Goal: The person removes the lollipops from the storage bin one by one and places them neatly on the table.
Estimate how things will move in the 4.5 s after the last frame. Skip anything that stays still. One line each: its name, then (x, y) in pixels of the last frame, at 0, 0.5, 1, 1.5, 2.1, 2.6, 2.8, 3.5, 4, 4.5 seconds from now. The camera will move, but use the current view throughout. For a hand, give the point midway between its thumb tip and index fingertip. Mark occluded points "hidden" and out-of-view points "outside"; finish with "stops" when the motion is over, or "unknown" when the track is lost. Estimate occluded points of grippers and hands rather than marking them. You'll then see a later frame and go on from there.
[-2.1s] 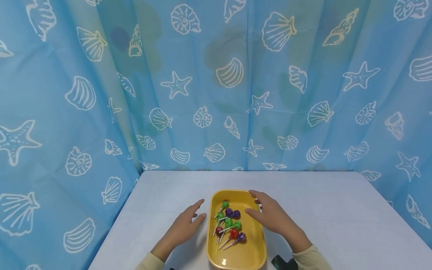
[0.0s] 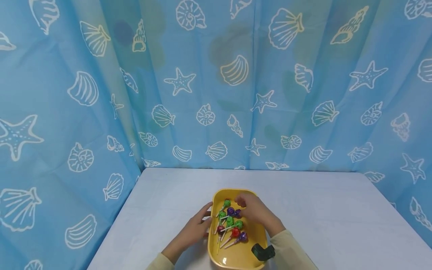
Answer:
purple lollipop: (238, 213) (238, 213) (234, 213) (232, 215) (231, 214) (235, 206) (238, 203) (250, 200) (260, 199) (271, 201)
right hand: (240, 205) (241, 209) (238, 210) (236, 212) (235, 211) (239, 205) (241, 203) (251, 200) (261, 198) (272, 200)

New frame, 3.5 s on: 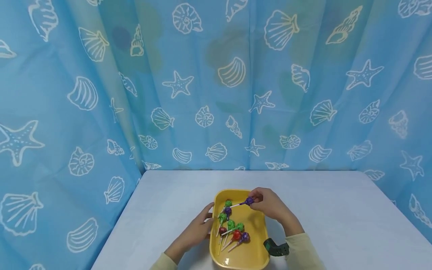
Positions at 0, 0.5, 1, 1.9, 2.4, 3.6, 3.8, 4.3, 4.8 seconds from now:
purple lollipop: (250, 200) (260, 200) (271, 200) (285, 209) (282, 211) stops
right hand: (251, 200) (261, 198) (272, 200) (285, 207) (284, 210) (282, 200) (278, 197) (269, 194) (259, 192)

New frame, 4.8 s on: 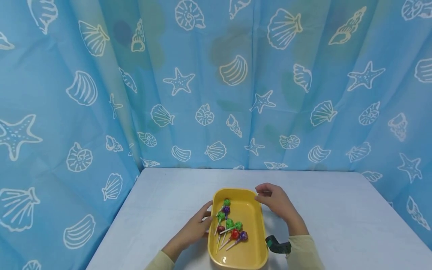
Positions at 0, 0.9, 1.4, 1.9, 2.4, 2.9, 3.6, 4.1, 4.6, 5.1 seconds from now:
purple lollipop: (226, 210) (226, 210) (226, 210) (226, 210) (227, 210) (228, 213) (230, 211) (234, 205) (238, 200) (247, 198)
right hand: (258, 192) (242, 194) (235, 200) (231, 205) (230, 207) (231, 210) (232, 211) (236, 204) (240, 200) (248, 197)

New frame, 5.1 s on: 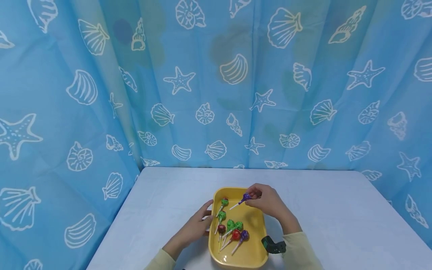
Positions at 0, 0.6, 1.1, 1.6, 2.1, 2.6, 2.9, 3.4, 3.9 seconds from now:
purple lollipop: (247, 197) (260, 199) (271, 203) (279, 203) (284, 207) (286, 213) (284, 216) stops
right hand: (249, 196) (260, 199) (270, 202) (278, 202) (284, 206) (286, 212) (285, 216) stops

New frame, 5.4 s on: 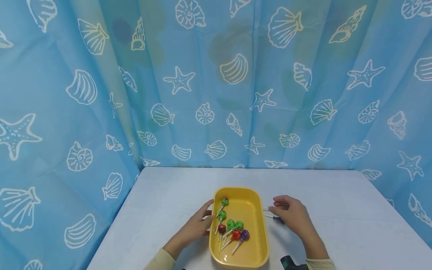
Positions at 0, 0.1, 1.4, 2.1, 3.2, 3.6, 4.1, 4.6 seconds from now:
right hand: (272, 201) (271, 201) (251, 192) (244, 191) (232, 202) (228, 208) (225, 211) (225, 213)

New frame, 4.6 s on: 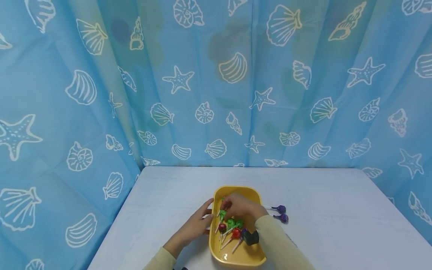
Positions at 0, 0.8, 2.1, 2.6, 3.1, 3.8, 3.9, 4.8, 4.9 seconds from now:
green lollipop: (222, 214) (227, 206) (240, 197) (244, 199) (250, 199) (263, 202) (266, 203) (279, 207) (281, 208)
right hand: (225, 212) (231, 206) (243, 196) (247, 199) (252, 199) (264, 201) (266, 201) (280, 206) (281, 206)

